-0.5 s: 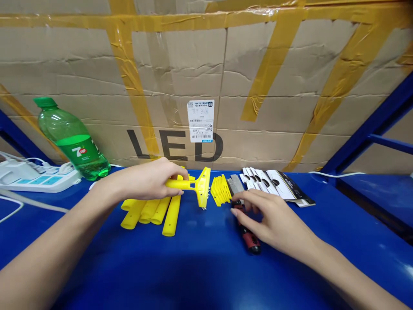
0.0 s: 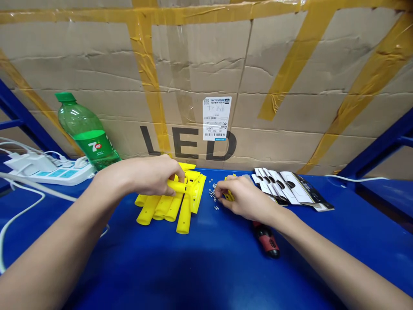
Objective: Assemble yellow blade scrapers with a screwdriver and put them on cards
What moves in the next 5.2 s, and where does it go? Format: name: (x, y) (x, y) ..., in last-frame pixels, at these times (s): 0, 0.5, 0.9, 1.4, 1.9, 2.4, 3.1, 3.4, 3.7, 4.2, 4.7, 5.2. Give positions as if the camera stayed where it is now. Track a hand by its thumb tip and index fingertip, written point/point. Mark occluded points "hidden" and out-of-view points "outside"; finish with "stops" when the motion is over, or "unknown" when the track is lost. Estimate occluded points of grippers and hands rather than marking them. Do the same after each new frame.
yellow scraper handle: (169, 184) (186, 186) (201, 187) (205, 188) (203, 188) (202, 190) (200, 193) (199, 191) (193, 188) stops
silver scraper blade: hidden hidden (250, 187) (253, 187) (257, 178) (237, 187) (235, 196) (234, 192) (226, 189) (227, 192) (231, 201) (233, 219)
yellow plastic clamp plate: hidden hidden hidden hidden hidden hidden hidden hidden hidden (239, 188) (247, 177) (254, 181)
right hand: (224, 199)/(219, 201) (247, 184)/(241, 183) (257, 192)/(255, 186) (255, 190)/(253, 181) (253, 181)/(253, 181) (237, 189)/(238, 180) (231, 200)/(232, 189) (230, 191)/(229, 186) (243, 182)/(243, 179) (245, 186)/(241, 183) (250, 180)/(247, 171) (248, 172)/(256, 179)

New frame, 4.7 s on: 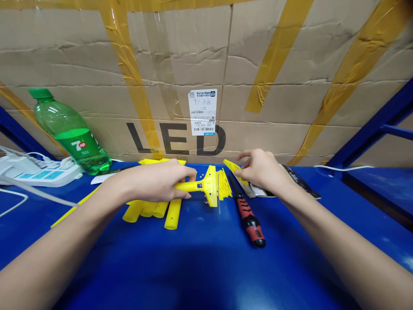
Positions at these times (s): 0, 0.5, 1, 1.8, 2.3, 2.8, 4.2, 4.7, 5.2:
yellow scraper handle: (184, 186) (182, 186) (169, 184) (171, 185) (170, 185) (199, 189) (196, 206) (193, 208) (190, 206)
silver scraper blade: (219, 195) (221, 212) (221, 212) (223, 212) (230, 215) (242, 185) (233, 206) (231, 208) (228, 205)
yellow plastic clamp plate: (236, 171) (241, 174) (221, 186) (220, 191) (224, 192) (269, 187) (256, 195) (253, 195) (256, 196)
left hand: (189, 195)/(193, 186) (187, 194)/(193, 183) (175, 191)/(175, 185) (176, 192)/(180, 183) (177, 192)/(178, 184) (210, 194)/(214, 183) (208, 211)/(214, 199) (208, 215)/(211, 201) (207, 211)/(208, 198)
right hand: (238, 173)/(235, 165) (235, 166)/(242, 172) (213, 202)/(218, 184) (217, 211)/(219, 193) (227, 207)/(223, 190) (239, 186)/(246, 185) (229, 201)/(234, 201) (227, 200)/(229, 177) (245, 183)/(240, 174)

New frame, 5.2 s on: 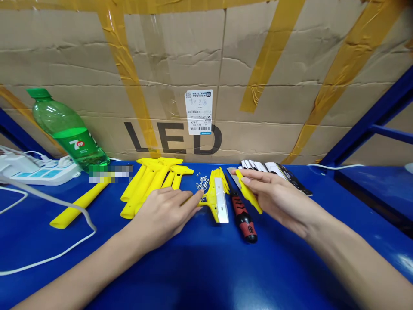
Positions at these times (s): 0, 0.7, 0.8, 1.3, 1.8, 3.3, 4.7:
yellow scraper handle: (186, 202) (186, 200) (186, 201) (188, 204) (187, 198) (158, 186) (166, 191)
silver scraper blade: (221, 201) (225, 207) (228, 203) (229, 208) (224, 197) (190, 185) (197, 183)
yellow plastic clamp plate: (248, 192) (223, 196) (219, 199) (221, 204) (217, 197) (184, 185) (192, 189)
small silver nut: hidden hidden hidden hidden hidden (199, 196) (191, 195)
left hand: (201, 207)/(203, 195) (201, 204)/(202, 192) (201, 205)/(203, 193) (191, 203)/(210, 199) (190, 199)/(211, 195) (158, 190)/(179, 184) (172, 193)/(187, 187)
right hand: (238, 180)/(234, 172) (218, 185)/(227, 180) (216, 185)/(225, 179) (215, 188)/(223, 174) (215, 192)/(221, 186) (209, 194)/(202, 195) (199, 208)/(199, 220)

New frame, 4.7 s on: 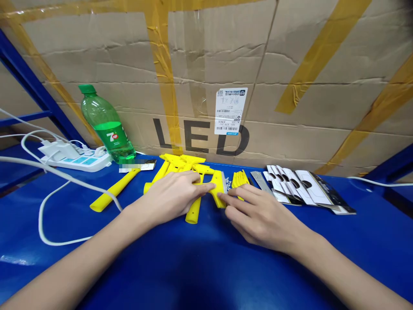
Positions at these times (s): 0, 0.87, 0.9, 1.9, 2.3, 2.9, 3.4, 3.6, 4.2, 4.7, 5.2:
yellow scraper handle: (192, 189) (184, 184) (184, 184) (199, 191) (206, 196) (222, 198) (219, 203) (216, 198) (184, 211) (188, 219) (189, 219)
silver scraper blade: (225, 184) (217, 186) (217, 186) (233, 200) (243, 203) (263, 203) (259, 204) (254, 190) (216, 169) (225, 175) (231, 174)
yellow plastic clamp plate: (218, 189) (210, 184) (210, 184) (225, 197) (234, 201) (254, 201) (249, 203) (246, 191) hidden hidden hidden
small silver nut: (219, 196) (210, 192) (210, 192) (224, 203) (233, 208) (251, 208) hidden hidden hidden hidden hidden
small silver nut: hidden (218, 180) (218, 180) (226, 181) (234, 185) hidden hidden hidden hidden hidden hidden
small silver screw: hidden hidden hidden hidden hidden hidden hidden hidden (225, 201) (229, 192) (233, 192)
left hand: (199, 191)/(213, 187) (188, 187)/(204, 183) (187, 187)/(204, 183) (196, 195)/(218, 192) (205, 198)/(226, 196) (216, 198)/(248, 198) (202, 208)/(244, 216) (220, 201)/(244, 199) (207, 182)/(205, 170) (216, 191)/(213, 178) (217, 192)/(213, 178)
right hand: (229, 211)/(228, 223) (225, 185)/(226, 188) (225, 185)/(226, 188) (236, 180)/(240, 194) (253, 205)/(253, 214) (251, 197)/(261, 203) (248, 201)/(256, 204) (254, 178)/(254, 190) (233, 202)/(229, 204) (236, 192)/(245, 199) (234, 189)/(247, 182)

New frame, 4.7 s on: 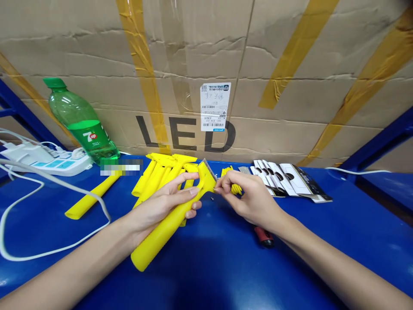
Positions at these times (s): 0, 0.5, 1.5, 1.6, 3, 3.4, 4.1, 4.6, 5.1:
yellow scraper handle: (173, 220) (173, 220) (173, 216) (173, 216) (186, 234) (186, 235) (183, 227) stops
red and black screwdriver: (260, 232) (260, 232) (260, 232) (260, 232) (260, 232) (260, 232) (257, 216) (276, 187) (283, 207)
silver scraper blade: (210, 172) (215, 171) (204, 170) (204, 170) (228, 179) (229, 181) (218, 178) (216, 173) (214, 175)
small silver screw: (215, 189) (219, 189) hidden hidden (234, 203) (235, 205) (222, 192) (220, 188) (219, 189)
small silver screw: hidden hidden (214, 203) (217, 199) (222, 188) (223, 190) (211, 181) (208, 177) (207, 178)
left hand: (201, 189)/(199, 176) (201, 190)/(198, 176) (196, 186)/(193, 172) (196, 186)/(193, 173) (216, 205)/(214, 189) (217, 207)/(214, 189) (209, 198)/(204, 180) (206, 192)/(202, 176) (207, 192)/(202, 177)
right hand: (222, 188)/(230, 195) (219, 186)/(232, 178) (220, 203)/(220, 202) (222, 203)/(221, 202) (221, 190)/(222, 177) (222, 193)/(223, 179) (242, 203)/(261, 198) (277, 197)/(269, 184) (283, 215)/(272, 200)

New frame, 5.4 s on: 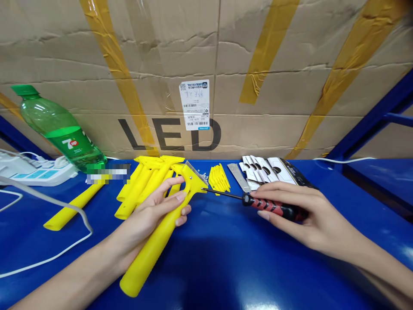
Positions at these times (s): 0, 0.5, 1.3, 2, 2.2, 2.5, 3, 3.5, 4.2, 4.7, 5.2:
yellow scraper handle: (163, 231) (174, 240) (177, 244) (172, 240) (174, 244) (174, 246) (170, 240) (174, 241) (175, 243) stops
red and black screwdriver: (261, 204) (256, 196) (260, 192) (257, 191) (261, 191) (260, 190) (254, 190) (260, 189) (262, 192) (258, 192) (263, 202)
silver scraper blade: (197, 174) (200, 180) (202, 183) (196, 177) (201, 181) (200, 181) (194, 176) (200, 178) (201, 180) (199, 179) (202, 179)
left hand: (190, 193)/(185, 178) (198, 199)/(190, 185) (206, 204)/(194, 189) (198, 198)/(188, 182) (199, 202)/(189, 185) (199, 201)/(190, 186) (196, 198)/(187, 184) (198, 199)/(190, 184) stops
right hand: (265, 211)/(251, 197) (274, 181)/(265, 180) (283, 182)/(275, 182) (279, 184)/(272, 180) (287, 179)/(279, 182) (285, 181)/(278, 182) (279, 184)/(269, 177) (285, 180)/(278, 183) (284, 184)/(272, 185) (280, 188)/(271, 180) (265, 207)/(260, 195)

